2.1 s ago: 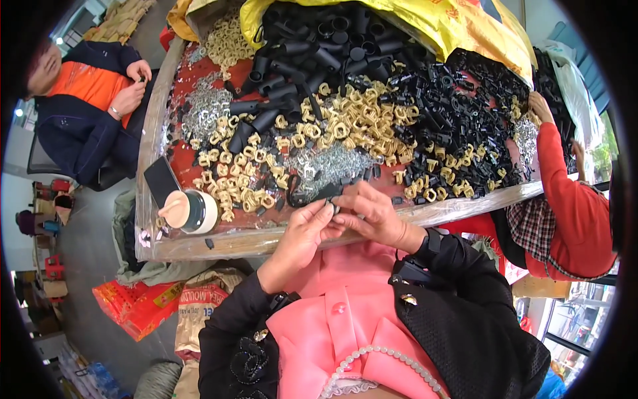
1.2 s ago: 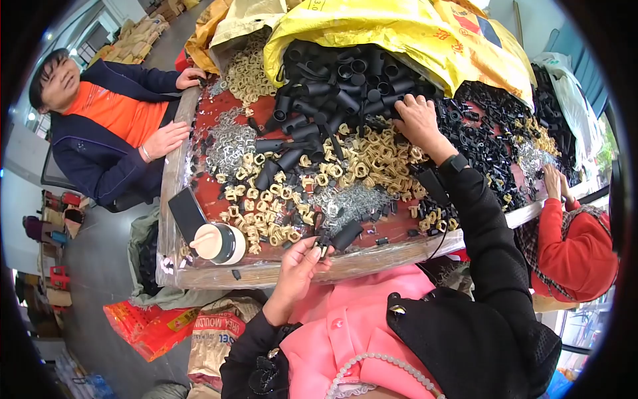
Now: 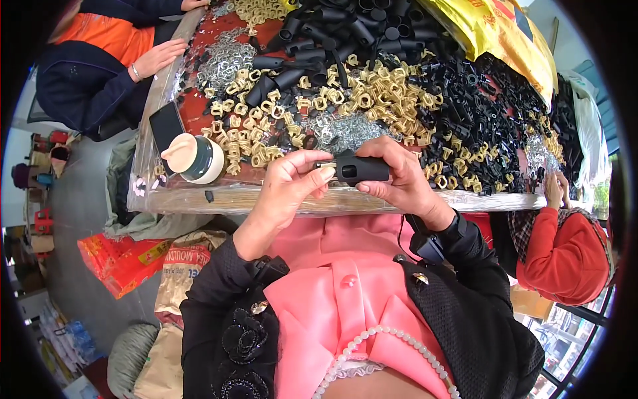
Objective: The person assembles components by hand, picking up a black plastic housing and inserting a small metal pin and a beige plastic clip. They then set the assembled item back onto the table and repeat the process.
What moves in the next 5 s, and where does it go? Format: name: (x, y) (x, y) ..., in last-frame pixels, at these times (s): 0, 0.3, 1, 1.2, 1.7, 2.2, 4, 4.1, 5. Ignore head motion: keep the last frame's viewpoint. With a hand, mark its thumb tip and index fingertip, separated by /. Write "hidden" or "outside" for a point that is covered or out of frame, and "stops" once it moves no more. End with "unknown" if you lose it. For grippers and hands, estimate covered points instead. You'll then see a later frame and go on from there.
black plastic tube housing: (361, 170) (358, 176) (356, 171) (353, 172) (352, 176) (348, 175) (335, 159) (341, 162) (334, 196)
left hand: (327, 171)/(331, 159) (330, 176)/(333, 165) (338, 182)/(330, 152) (338, 178)/(326, 145) (334, 176)/(319, 135) (331, 177)/(322, 137) (320, 161)/(319, 141) (324, 164)/(321, 141) (325, 144)/(349, 129)
right hand: (359, 191)/(361, 157) (354, 195)/(357, 160) (349, 188)/(355, 149) (348, 193)/(353, 153) (352, 209)/(346, 150) (370, 204)/(326, 141) (333, 167)/(323, 146) (333, 171)/(324, 150) (323, 219)/(315, 198)

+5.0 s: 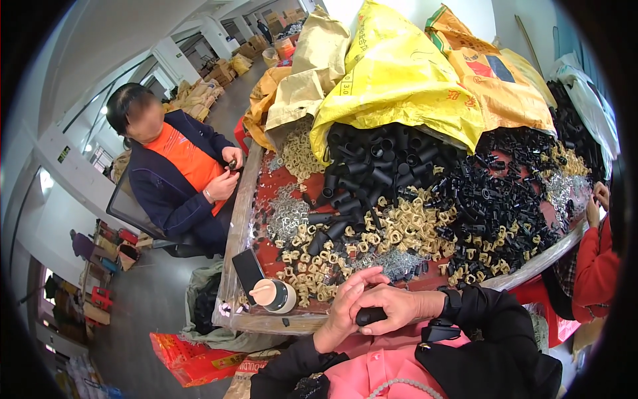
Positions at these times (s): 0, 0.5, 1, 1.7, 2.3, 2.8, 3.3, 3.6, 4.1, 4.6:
black plastic tube housing: (371, 316) (376, 282) (374, 289) (372, 287) (380, 299) (377, 301) (375, 302) (378, 304) (371, 305) (367, 303)
left hand: (359, 285)/(379, 267) (363, 279)/(373, 265) (370, 286)/(377, 276) (380, 291)/(376, 272) (386, 308)/(383, 290) (384, 309)/(379, 292) (380, 311)/(377, 292) (382, 312)/(378, 292) (375, 314)/(371, 294) (366, 308)/(370, 293)
right hand: (364, 332)/(358, 319) (366, 299)/(360, 275) (364, 306)/(361, 273) (369, 310)/(372, 252) (372, 315)/(373, 265) (370, 321)/(370, 271) (370, 320)/(368, 273) (373, 319)/(368, 273) (372, 323)/(366, 281) (374, 328)/(370, 287)

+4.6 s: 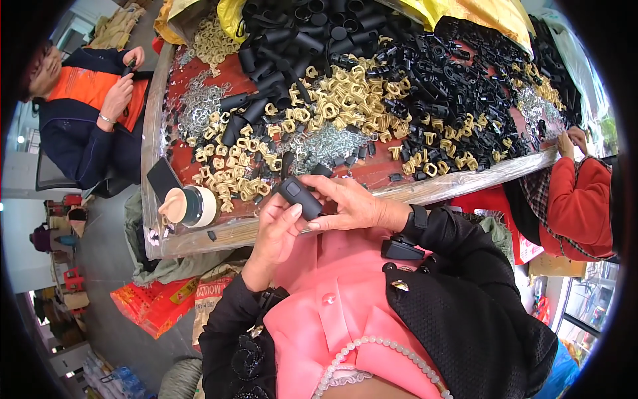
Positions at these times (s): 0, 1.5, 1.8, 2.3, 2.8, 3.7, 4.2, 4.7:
black plastic tube housing: (300, 199) (319, 215) (368, 188) hidden hidden hidden hidden hidden
left hand: (299, 206)/(303, 186) (319, 236)/(324, 213) (318, 226)/(325, 195) (321, 215)/(331, 190) (323, 213)/(328, 191) (329, 203)/(334, 185) (339, 195)/(342, 177) (335, 184)/(332, 179)
right hand: (314, 231)/(303, 177) (326, 236)/(311, 217) (376, 202)/(356, 189) (502, 267)/(504, 262) (425, 174)/(423, 169) (378, 157)/(377, 154) (368, 164)/(366, 161) (341, 180)/(336, 186)

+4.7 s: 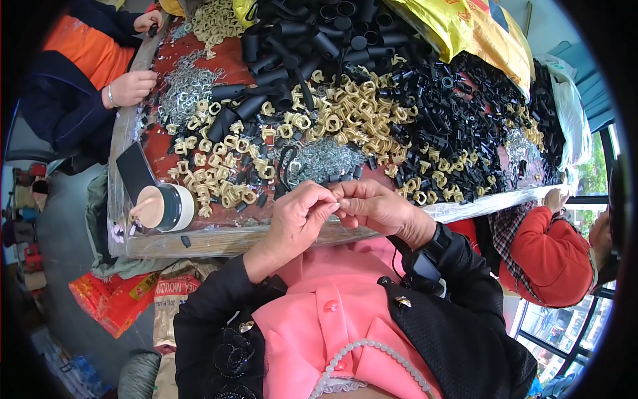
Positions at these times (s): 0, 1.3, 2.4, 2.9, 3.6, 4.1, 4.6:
small black plastic insert: hidden (396, 139) (357, 181) (353, 202) (340, 212) (338, 207) (325, 211)
left hand: (333, 204)/(332, 199) (346, 107)/(336, 83) (342, 179)/(355, 175) (345, 204)/(351, 197) (333, 213)/(343, 209) (324, 210)/(337, 205) (317, 215)/(330, 208)
right hand: (341, 201)/(333, 206) (405, 156)/(406, 152) (374, 195)/(374, 184) (364, 213)/(360, 205) (345, 224)/(344, 216) (347, 235)/(341, 216) (336, 243)/(330, 219)

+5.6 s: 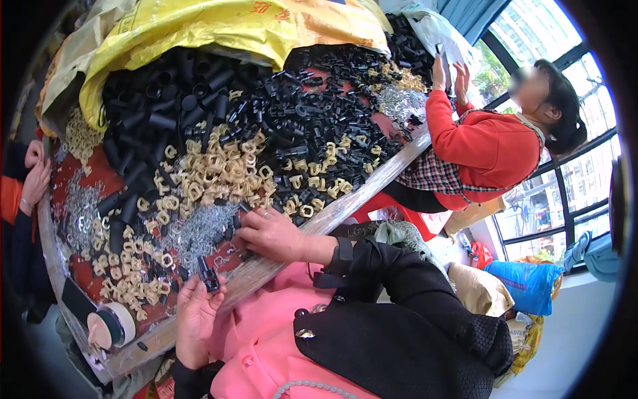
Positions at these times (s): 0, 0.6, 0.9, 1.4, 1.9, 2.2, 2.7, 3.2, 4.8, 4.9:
small black plastic insert: (208, 275) (191, 273) (193, 273) (191, 272) (190, 272) (186, 270) (199, 270) (212, 271) (207, 257) (208, 260)
small U-shaped metal pin: hidden hidden hidden hidden hidden (272, 210) hidden hidden (226, 254) (227, 255)
left hand: (199, 282)/(207, 273) (184, 282)/(192, 272) (185, 282)/(193, 270) unknown
right hand: (252, 245)/(245, 236) (263, 215)/(255, 205) (265, 210)/(256, 199) (270, 203)/(263, 190) (274, 207)/(273, 198) (276, 208)/(275, 201) (278, 218)/(274, 209) (272, 218)/(267, 205) (229, 255)/(231, 258) (231, 256)/(233, 255)

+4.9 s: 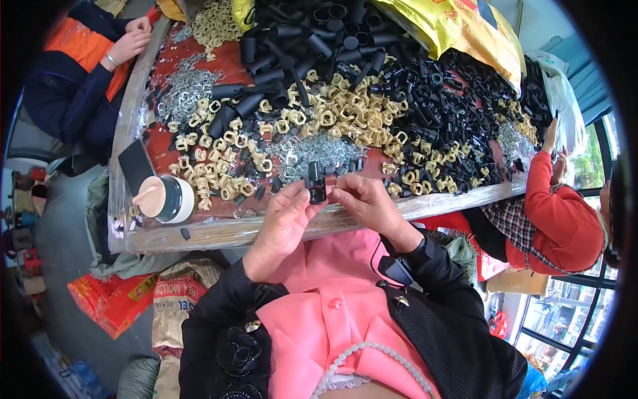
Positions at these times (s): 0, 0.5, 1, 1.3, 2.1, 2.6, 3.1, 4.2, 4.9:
small black plastic insert: (316, 184) (310, 188) (330, 197) (329, 198) (288, 191) (295, 160) (312, 181) (315, 195) (293, 189)
small U-shaped metal pin: (331, 190) (330, 196) (331, 203) hidden hidden hidden hidden hidden hidden
beige plastic clip: hidden hidden hidden hidden hidden hidden hidden (316, 206) (294, 197)
left hand: (304, 191)/(320, 181) (299, 195)/(315, 187) (315, 203)/(326, 195) (316, 206)/(327, 197) (281, 203)/(291, 194) (290, 176)/(298, 165) (307, 202)/(309, 179) (309, 205)/(318, 198) (288, 199)/(296, 191)
right hand: (335, 192)/(336, 192) (338, 193)/(337, 197) (342, 200)/(344, 198) (337, 209)/(342, 202) (295, 124)/(296, 117) (307, 157)/(304, 155) (322, 171)/(320, 173) (314, 193)/(318, 175) (379, 149)/(379, 143)

